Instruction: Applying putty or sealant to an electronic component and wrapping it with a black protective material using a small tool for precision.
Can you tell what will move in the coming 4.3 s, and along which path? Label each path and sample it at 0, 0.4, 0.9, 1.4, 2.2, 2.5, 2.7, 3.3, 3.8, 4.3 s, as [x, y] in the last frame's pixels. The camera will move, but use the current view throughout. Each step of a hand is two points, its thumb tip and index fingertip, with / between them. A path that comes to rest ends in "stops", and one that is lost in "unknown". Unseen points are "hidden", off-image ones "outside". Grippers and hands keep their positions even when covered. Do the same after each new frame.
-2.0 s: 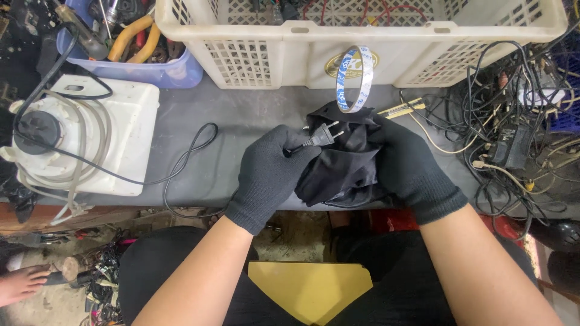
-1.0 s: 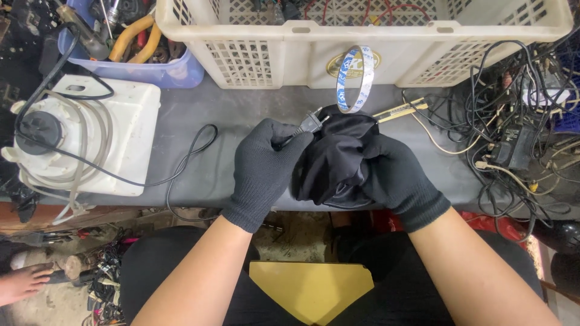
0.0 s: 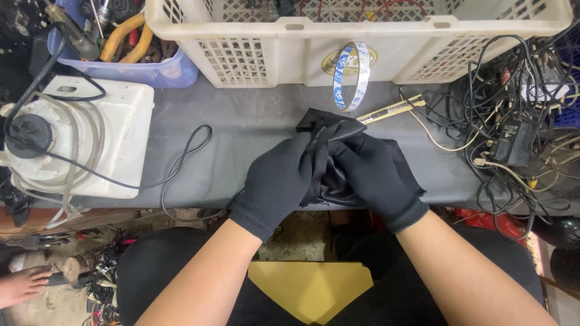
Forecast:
black satin cloth: [326, 161] [321, 163] [320, 163] [319, 166] [321, 167] [323, 166] [321, 167] [321, 166] [327, 165] [338, 166]
left hand: [320, 150]/[307, 143] [318, 148]/[307, 140] [318, 154]/[307, 144] [324, 152]/[313, 140] [324, 156]/[312, 140] [324, 157]/[312, 140] [323, 157]/[311, 139] [325, 160]/[313, 142] [324, 166]/[312, 145] [313, 143]/[300, 168]
right hand: [321, 137]/[326, 133] [326, 148]/[326, 150] [326, 145]/[320, 148] [321, 143]/[317, 135] [318, 133]/[324, 137] [322, 139]/[336, 142] [320, 129]/[329, 140] [329, 137]/[338, 145] [336, 125]/[345, 135] [346, 127]/[338, 126]

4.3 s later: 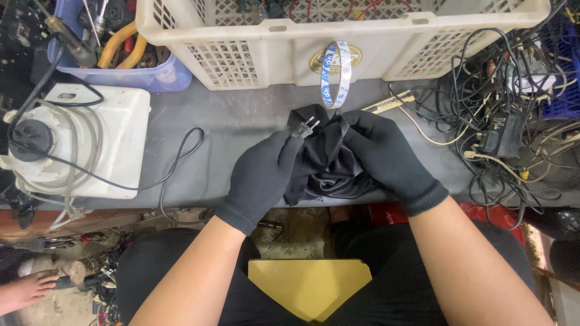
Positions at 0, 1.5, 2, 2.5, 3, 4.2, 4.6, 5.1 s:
black satin cloth: [329, 161] [317, 163] [328, 161] [315, 166] [328, 158] [316, 163] [309, 162] [321, 160]
two-pin power plug with black cord: [304, 130] hidden [311, 143] [310, 139] [308, 135] hidden hidden [305, 128]
left hand: [304, 140]/[293, 165] [307, 165]/[302, 173] [310, 163]/[304, 170] [314, 161]/[308, 168] [309, 153]/[304, 160] [294, 140]/[288, 167] [293, 138]/[288, 162] [295, 131]/[294, 158]
right hand: [335, 123]/[328, 123] [310, 134]/[313, 135] [334, 118]/[329, 128] [306, 134]/[308, 131] [332, 113]/[326, 121] [307, 128]/[305, 131] [304, 141]/[315, 139] [321, 116]/[321, 107]

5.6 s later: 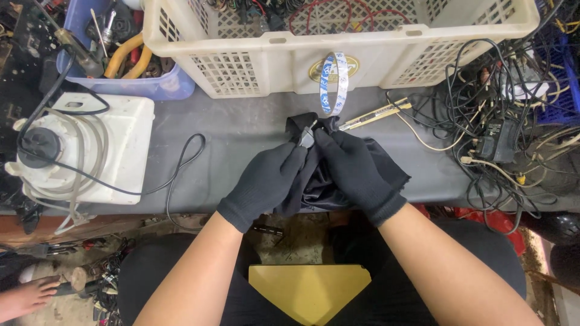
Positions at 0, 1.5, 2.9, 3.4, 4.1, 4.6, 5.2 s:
black satin cloth: [317, 172] [344, 160] [337, 163] [344, 165] [346, 160] stops
left hand: [304, 149]/[302, 148] [295, 153]/[296, 170] [309, 163]/[306, 176] [307, 165]/[303, 177] stops
right hand: [316, 135]/[311, 148] [299, 164]/[286, 145] [297, 153]/[280, 132] [295, 165]/[275, 141] [305, 159]/[286, 135] [296, 160]/[281, 141] [298, 162]/[280, 139]

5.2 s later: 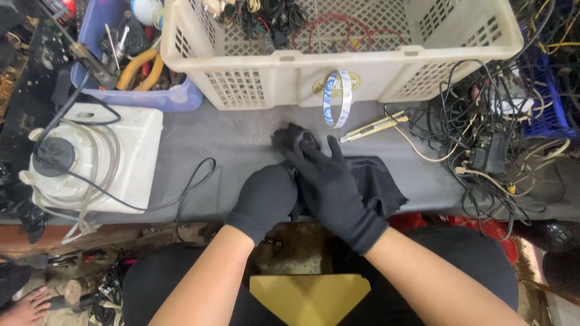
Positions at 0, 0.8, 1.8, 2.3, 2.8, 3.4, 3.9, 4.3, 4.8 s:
black satin cloth: [349, 172] [324, 174] [347, 173] [346, 174] [348, 172] [345, 173] [325, 177] [341, 173] [346, 175]
right hand: [301, 172]/[284, 150] [329, 129]/[330, 122] [304, 177]/[287, 153] [310, 187]/[292, 156] [308, 183]/[293, 156] [303, 172]/[286, 141] [340, 129]/[335, 121] [306, 176]/[289, 150] [304, 186]/[288, 159]

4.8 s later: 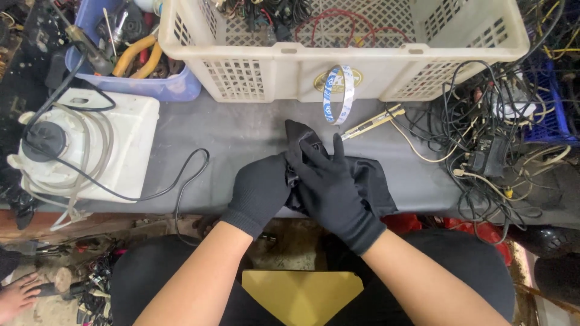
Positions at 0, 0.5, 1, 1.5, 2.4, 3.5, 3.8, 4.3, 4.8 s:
left hand: [303, 179]/[294, 184] [302, 179]/[295, 183] [301, 180]/[294, 184] [300, 178]/[293, 182] [296, 178]/[290, 181] [292, 175]/[286, 179] [292, 173]/[286, 178] stops
right hand: [301, 180]/[285, 152] [304, 167]/[288, 141] [312, 167]/[297, 135] [314, 161]/[302, 137] [303, 173]/[284, 151] [306, 176]/[291, 146] [304, 172]/[294, 141] [306, 173]/[295, 138] [305, 176]/[297, 142]

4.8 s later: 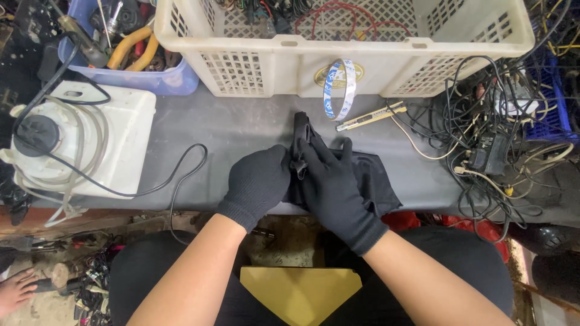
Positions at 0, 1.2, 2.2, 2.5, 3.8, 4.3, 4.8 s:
black satin cloth: [344, 166] [350, 167] [329, 162] [328, 166] [332, 165] [342, 162] [338, 163]
two-pin power plug with black cord: hidden hidden [300, 141] [302, 144] [312, 141] hidden hidden
left hand: [289, 166]/[283, 173] [289, 160]/[282, 170] [295, 157]/[287, 168] [304, 166]/[292, 165] [301, 151]/[289, 174] [306, 154]/[294, 177] [311, 158]/[298, 181]
right hand: [304, 173]/[296, 139] [296, 171]/[289, 135] [353, 129]/[340, 114] [352, 134]/[343, 123] [350, 138]/[348, 121] [305, 171]/[292, 146] [314, 168]/[299, 137]

